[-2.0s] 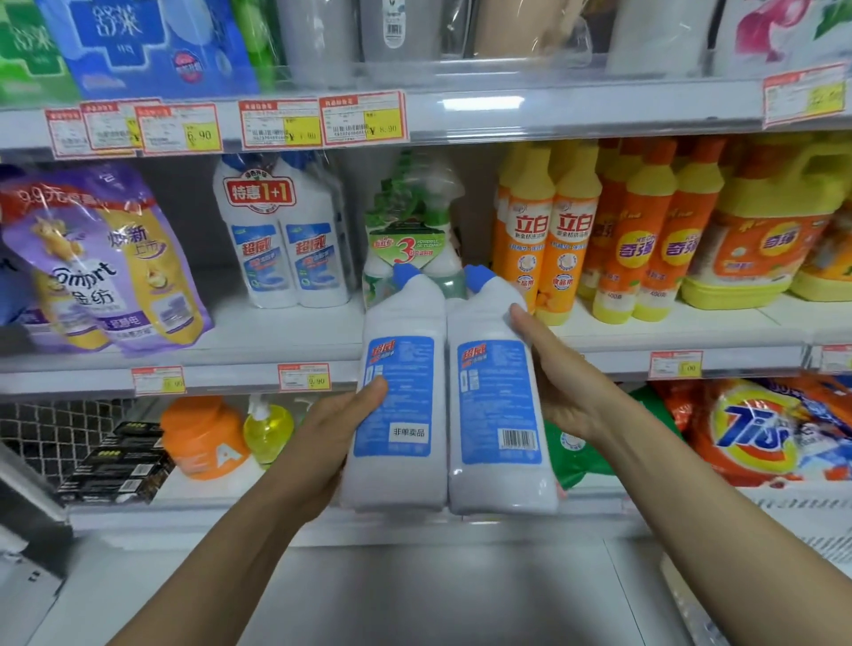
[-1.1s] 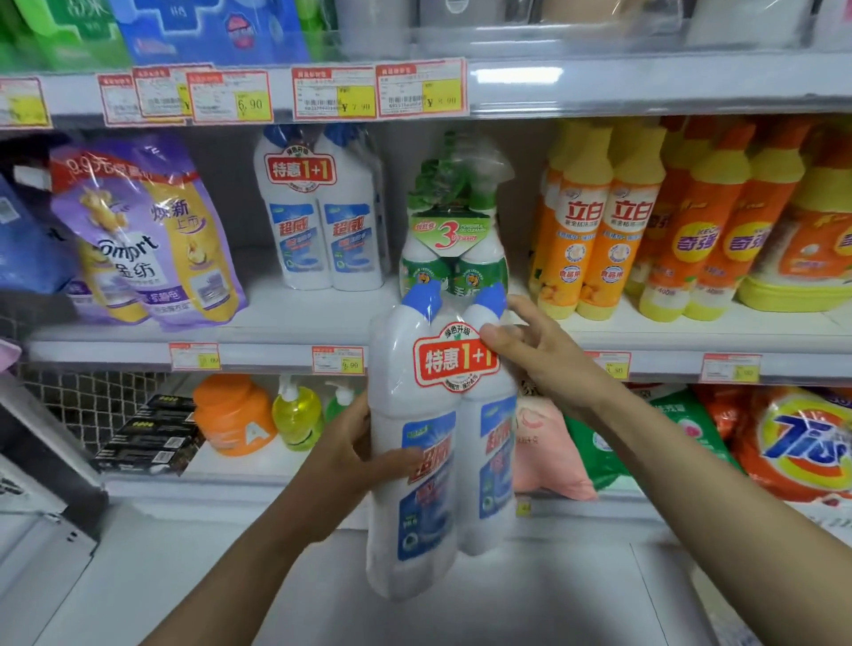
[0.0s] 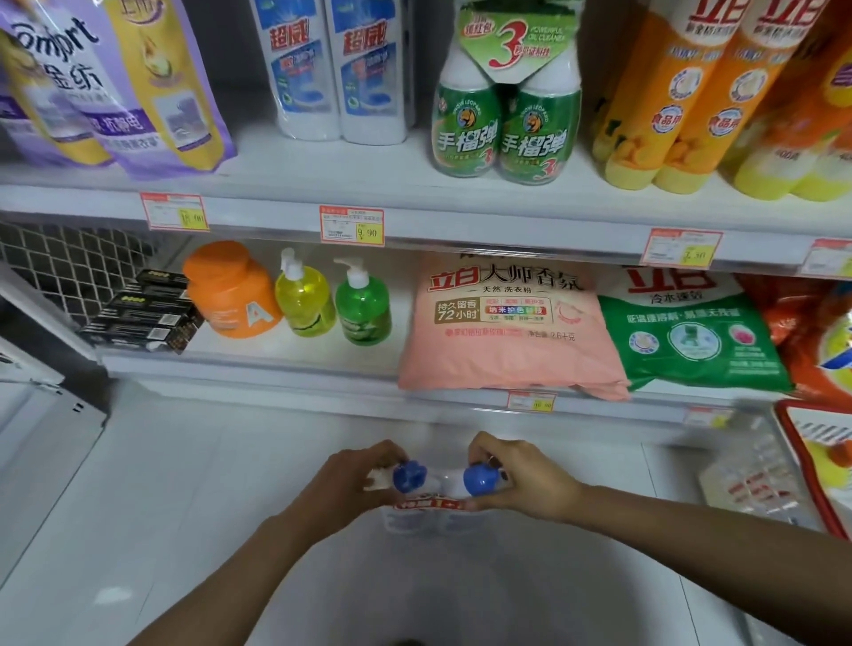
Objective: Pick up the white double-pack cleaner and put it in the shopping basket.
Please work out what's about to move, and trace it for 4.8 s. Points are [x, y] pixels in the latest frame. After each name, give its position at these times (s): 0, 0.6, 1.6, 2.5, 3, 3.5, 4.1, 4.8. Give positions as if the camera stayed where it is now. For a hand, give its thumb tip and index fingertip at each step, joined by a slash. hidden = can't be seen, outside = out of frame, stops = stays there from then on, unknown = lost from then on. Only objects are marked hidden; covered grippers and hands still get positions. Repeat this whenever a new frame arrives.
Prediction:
white double-pack cleaner with blue caps: [333, 47] [333, 47] outside [581, 218] [761, 268] [780, 291] outside outside
left hand: [406, 499]/[409, 471] [274, 217]/[260, 161] [258, 170]/[213, 116] [583, 277]/[529, 249] [726, 351]/[684, 301] [757, 235]/[750, 279] outside outside
right hand: [463, 505]/[479, 469] [347, 168]/[350, 149] [338, 52]/[382, 36] [610, 114]/[609, 156] [808, 166]/[776, 181] outside/[835, 198] outside outside

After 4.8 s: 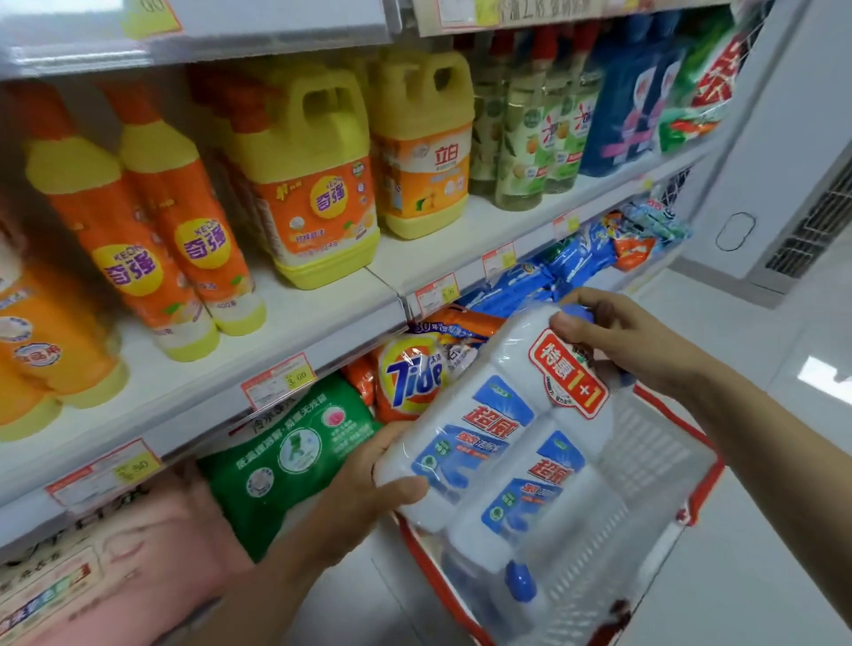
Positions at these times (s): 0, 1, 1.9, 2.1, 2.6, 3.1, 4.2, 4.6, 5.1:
white double-pack cleaner with blue caps: [509, 437] [534, 530] hidden hidden hidden hidden hidden hidden hidden
left hand: [435, 494]/[436, 432] [447, 562]/[449, 505] outside outside outside outside unknown
right hand: [552, 321]/[549, 328] [498, 493]/[519, 480] outside/[12, 511] outside outside outside outside outside outside

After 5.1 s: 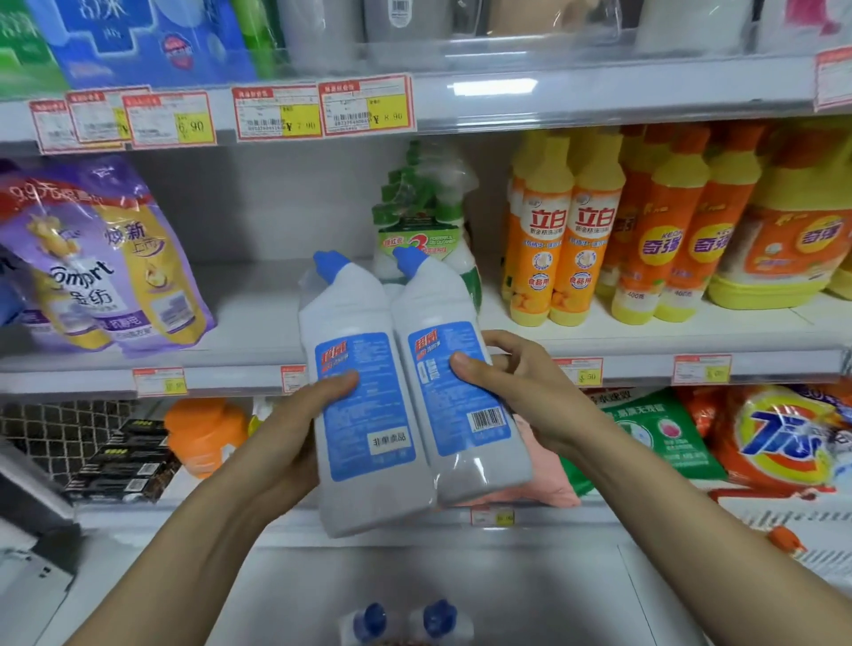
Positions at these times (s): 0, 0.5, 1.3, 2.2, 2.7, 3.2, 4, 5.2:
white double-pack cleaner with blue caps: [405, 627] [405, 627] [405, 627] [405, 627] [405, 627] [384, 603] [234, 280] [286, 242]
white double-pack cleaner with blue caps: [410, 393] [344, 357] [264, 252] [303, 239] [297, 217] [297, 217] [297, 217] hidden
left hand: [361, 367]/[379, 366] [373, 406]/[331, 328] [217, 260]/[218, 248] [278, 252]/[254, 249] [381, 599]/[387, 540] [362, 608]/[352, 554] [210, 285]/[198, 246] [277, 282]/[250, 267]
right hand: [451, 360]/[453, 344] [292, 332]/[345, 294] [305, 208]/[307, 195] [319, 209]/[346, 178] [407, 546]/[400, 520] [405, 577]/[413, 545] [280, 261]/[285, 234] [319, 276]/[355, 222]

